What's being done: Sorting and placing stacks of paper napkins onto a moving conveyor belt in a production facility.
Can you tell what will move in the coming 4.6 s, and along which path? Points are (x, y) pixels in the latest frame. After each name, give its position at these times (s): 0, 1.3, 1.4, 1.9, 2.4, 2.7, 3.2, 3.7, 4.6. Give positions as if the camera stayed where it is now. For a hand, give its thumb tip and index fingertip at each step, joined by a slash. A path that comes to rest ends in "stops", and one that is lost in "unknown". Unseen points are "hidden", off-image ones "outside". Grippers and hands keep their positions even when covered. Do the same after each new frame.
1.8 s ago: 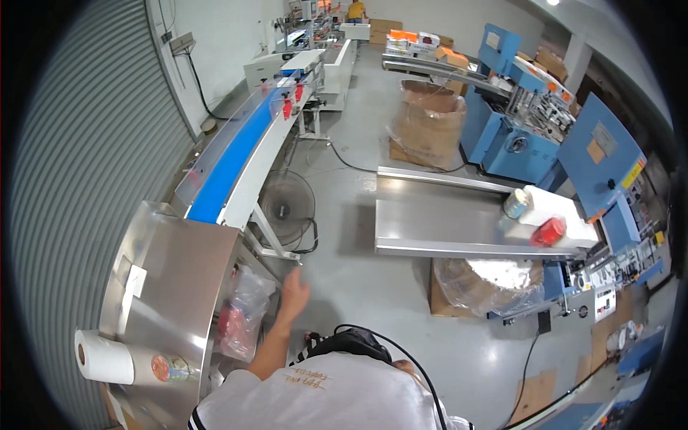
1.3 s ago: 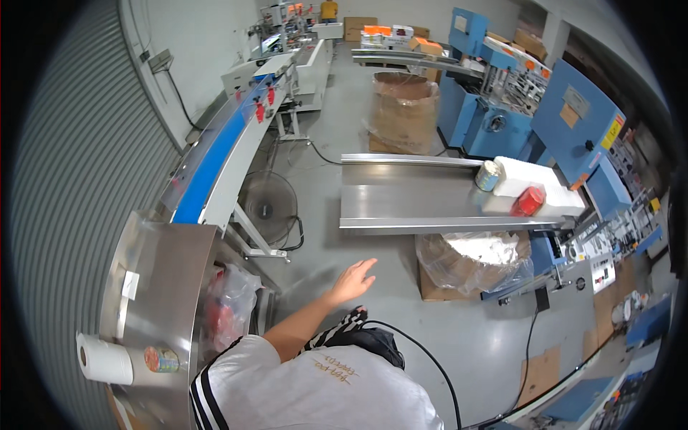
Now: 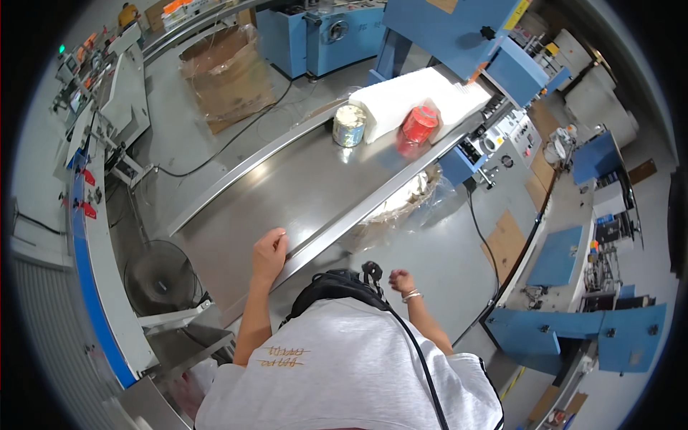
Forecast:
left hand: (282, 238)/(279, 232) (353, 148)/(336, 131) (355, 145)/(336, 126) (343, 144)/(328, 119) (299, 225)/(295, 224) (298, 230)/(295, 235) stops
right hand: (386, 277)/(389, 276) (368, 146)/(362, 129) (366, 149)/(360, 131) (352, 189)/(349, 182) (352, 178)/(355, 176) (346, 185)/(351, 182) (319, 201)/(325, 201) (318, 205)/(321, 206) (321, 205)/(329, 210)

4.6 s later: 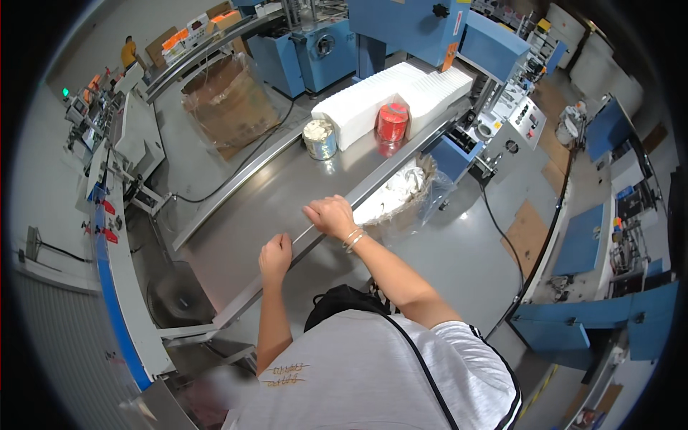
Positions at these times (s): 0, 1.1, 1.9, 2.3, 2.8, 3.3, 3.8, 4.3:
red can: (392, 121) (392, 121) (392, 121) (392, 123) (397, 136) (396, 129) stops
left hand: (285, 234)/(284, 241) (290, 234)/(289, 239) (325, 201)/(313, 189) (393, 146)/(382, 119) (405, 154)/(391, 130) (395, 163)/(379, 133) (305, 227)/(302, 228) (303, 221)/(300, 231)
right hand: (306, 210)/(316, 214) (310, 208)/(322, 214) (350, 182)/(347, 179) (407, 128)/(404, 123) (416, 125)/(413, 119) (402, 141)/(402, 137) (327, 200)/(330, 200) (328, 195)/(329, 193)

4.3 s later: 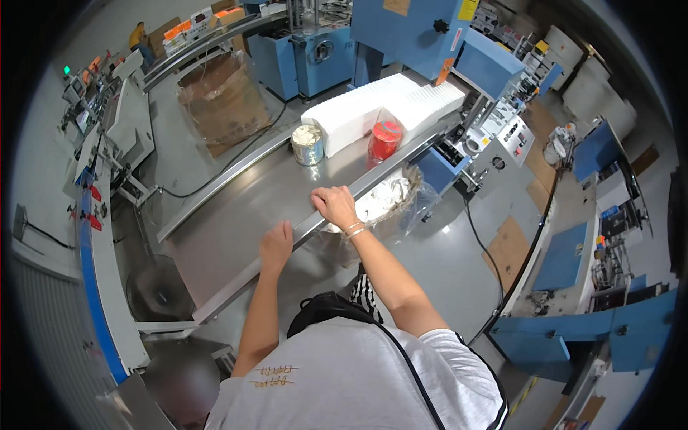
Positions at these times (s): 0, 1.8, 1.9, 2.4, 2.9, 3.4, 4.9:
right hand: (315, 199)/(315, 197) (404, 146)/(423, 135) (405, 150)/(423, 140) (357, 179)/(355, 171) (356, 176)/(360, 171) (364, 168)/(377, 161) (365, 167)/(370, 168)

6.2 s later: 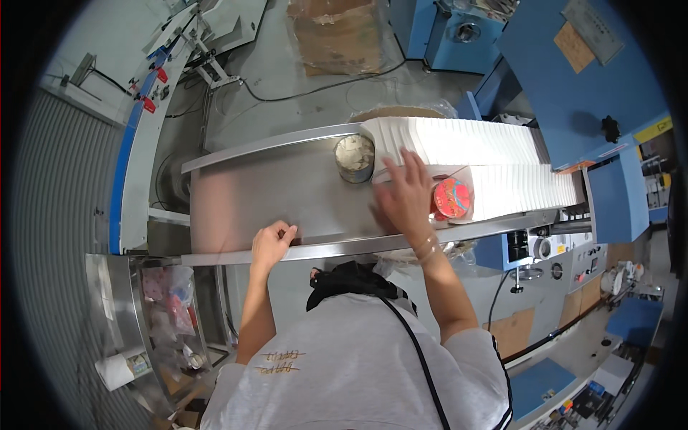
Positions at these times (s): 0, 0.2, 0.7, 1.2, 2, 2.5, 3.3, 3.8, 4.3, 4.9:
blue-silver can filled with pale stones: (355, 157) (355, 157) (355, 173) (353, 219) stops
long row of white napkins: (448, 142) (448, 142) (448, 142) (448, 142) (445, 147) (441, 146) (440, 146) (442, 140) (440, 150) (324, 154)
left hand: (294, 228)/(287, 235) (310, 219)/(300, 209) (359, 192)/(352, 148) (359, 139)/(359, 138) (391, 142)/(369, 131) (392, 143)/(370, 133) (392, 145)/(369, 136) (391, 140)/(372, 130) (390, 146)/(368, 143) (262, 155)/(267, 148)
right hand: (381, 187)/(390, 159) (370, 171)/(368, 147) (380, 173)/(376, 144) (372, 181)/(368, 147) (520, 140)/(519, 138) (519, 133)/(519, 134) (522, 133)/(521, 136) (515, 132)/(517, 134) (502, 140)/(509, 148) (384, 130)/(406, 136)

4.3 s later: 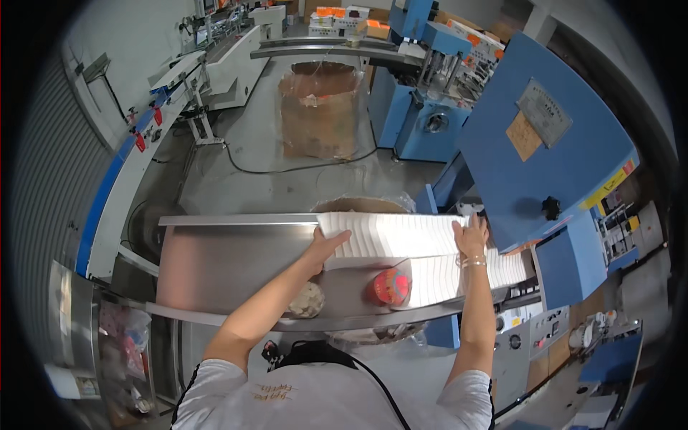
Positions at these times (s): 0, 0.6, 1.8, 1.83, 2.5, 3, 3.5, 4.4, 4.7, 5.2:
blue-silver can filled with pale stones: (305, 300) (305, 300) (339, 268) (357, 253) (442, 235) (435, 231) (435, 231) (435, 231) hidden hidden
long row of white napkins: (396, 235) (286, 235) (288, 246) (287, 246) (291, 248) (281, 248) (210, 260) (210, 263) (149, 256) (71, 312)
left hand: (349, 231)/(330, 226) (235, 224)/(239, 219) (233, 240)/(231, 228) (232, 240)/(230, 228) (223, 241)/(225, 232) (232, 235)/(232, 227) (180, 248)/(182, 238) (187, 260)/(198, 256) (139, 258)/(145, 247) (75, 331)/(79, 329)
right hand: (454, 224)/(461, 230) (344, 217)/(364, 223) (325, 273)/(363, 246) (347, 260)/(386, 234) (409, 223)/(422, 223) (350, 241)/(372, 250) (286, 249)/(294, 253) (272, 273)/(287, 267) (228, 251)/(241, 228) (91, 273)/(96, 265)

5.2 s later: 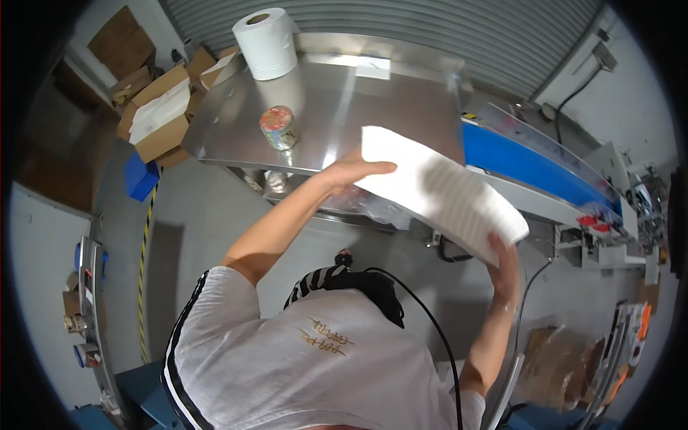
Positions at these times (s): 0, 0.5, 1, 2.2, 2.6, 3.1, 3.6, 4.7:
long row of white napkins: (441, 191) (380, 133) (403, 124) stops
small white napkin stack: hidden hidden hidden (486, 154) (537, 157) (537, 157) (537, 157) hidden
small white napkin stack: hidden hidden hidden hidden (445, 153) (493, 154) (550, 157) (550, 157)
small white napkin stack: hidden hidden hidden hidden hidden hidden (455, 150) (562, 175)
left hand: (396, 168)/(391, 150) (325, 128)/(297, 115) (464, 179)/(449, 147) (433, 168)/(434, 150) (431, 172)/(437, 156) (427, 167)/(428, 150) (434, 171)/(437, 155) (415, 166)/(417, 150)
right hand: (493, 236)/(494, 222) (431, 158)/(432, 149) (459, 160)/(444, 154) (492, 144)/(490, 153) (470, 162)/(469, 141) (500, 145)/(500, 155) (443, 167)/(438, 149) (495, 150)/(497, 156)

